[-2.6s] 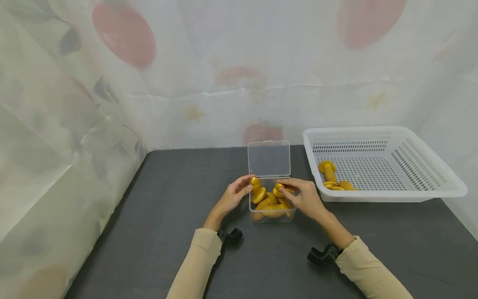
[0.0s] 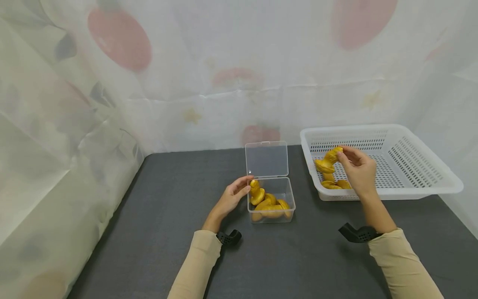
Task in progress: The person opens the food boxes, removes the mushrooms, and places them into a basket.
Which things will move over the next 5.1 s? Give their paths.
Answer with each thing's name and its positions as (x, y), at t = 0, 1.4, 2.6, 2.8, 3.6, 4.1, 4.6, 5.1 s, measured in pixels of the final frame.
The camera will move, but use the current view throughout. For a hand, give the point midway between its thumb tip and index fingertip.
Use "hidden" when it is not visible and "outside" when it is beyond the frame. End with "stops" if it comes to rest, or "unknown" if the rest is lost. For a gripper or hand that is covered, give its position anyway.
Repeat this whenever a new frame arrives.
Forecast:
yellow mushroom: (329, 161) (334, 177) stops
right hand: (335, 151) (330, 158) (277, 179) (270, 182) (252, 185) (250, 188) (255, 191) (260, 191)

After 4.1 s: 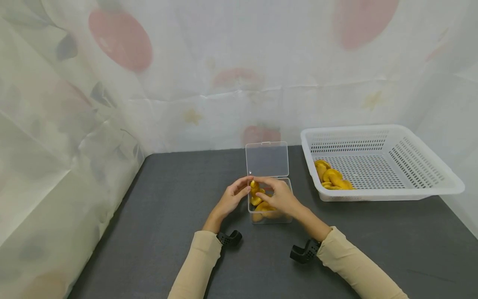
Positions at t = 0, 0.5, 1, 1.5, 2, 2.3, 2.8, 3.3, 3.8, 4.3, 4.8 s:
yellow mushroom: (255, 193) (258, 195) (260, 194) (265, 188) (281, 179) (299, 172) (327, 165) (354, 166) (359, 182) stops
right hand: (250, 188) (256, 192) (260, 192) (269, 186) (289, 177) (308, 171) (337, 164) (364, 161) (366, 162) (343, 167) (324, 173)

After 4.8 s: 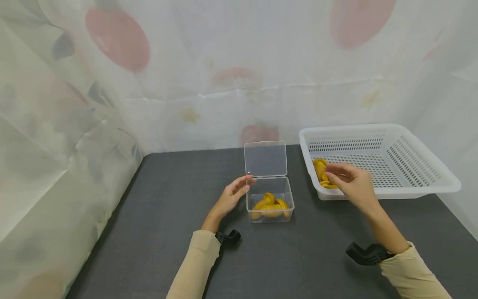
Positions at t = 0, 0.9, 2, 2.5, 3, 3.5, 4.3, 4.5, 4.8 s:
right hand: (323, 172) (296, 178) (269, 190) (263, 195) (259, 202) (259, 208) (260, 204) (263, 201) (267, 197)

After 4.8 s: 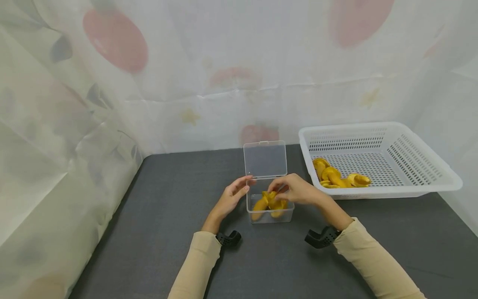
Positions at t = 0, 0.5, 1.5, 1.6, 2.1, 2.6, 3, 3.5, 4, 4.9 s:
yellow mushroom: (276, 205) (276, 199) (284, 184) (285, 182) (297, 174) (309, 164) (319, 159) (331, 154) (341, 151) (351, 172)
right hand: (267, 197) (273, 191) (291, 176) (293, 175) (306, 167) (318, 160) (328, 155) (340, 152) (349, 148) (350, 151)

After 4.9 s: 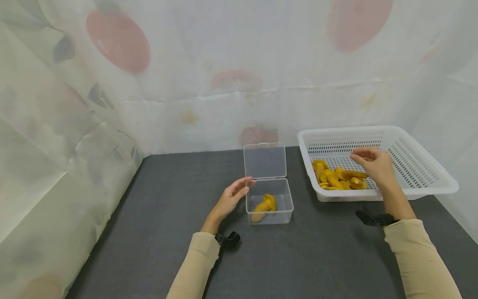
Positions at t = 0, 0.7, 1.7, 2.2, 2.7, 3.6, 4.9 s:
right hand: (349, 153) (332, 158) (299, 173) (284, 178) (274, 186) (259, 194) (259, 199)

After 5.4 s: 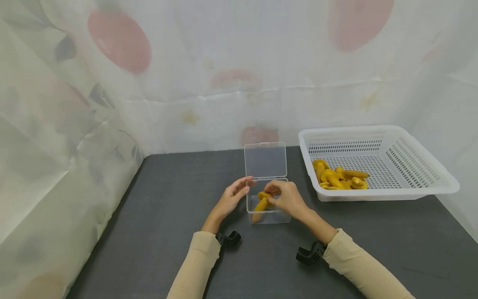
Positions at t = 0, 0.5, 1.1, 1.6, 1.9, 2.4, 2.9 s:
yellow mushroom: (262, 204) (265, 198) (269, 192) (273, 189) (276, 188) (283, 185) (296, 178)
right hand: (260, 196) (267, 188) (273, 181) (278, 177) (281, 176) (290, 173) (304, 167)

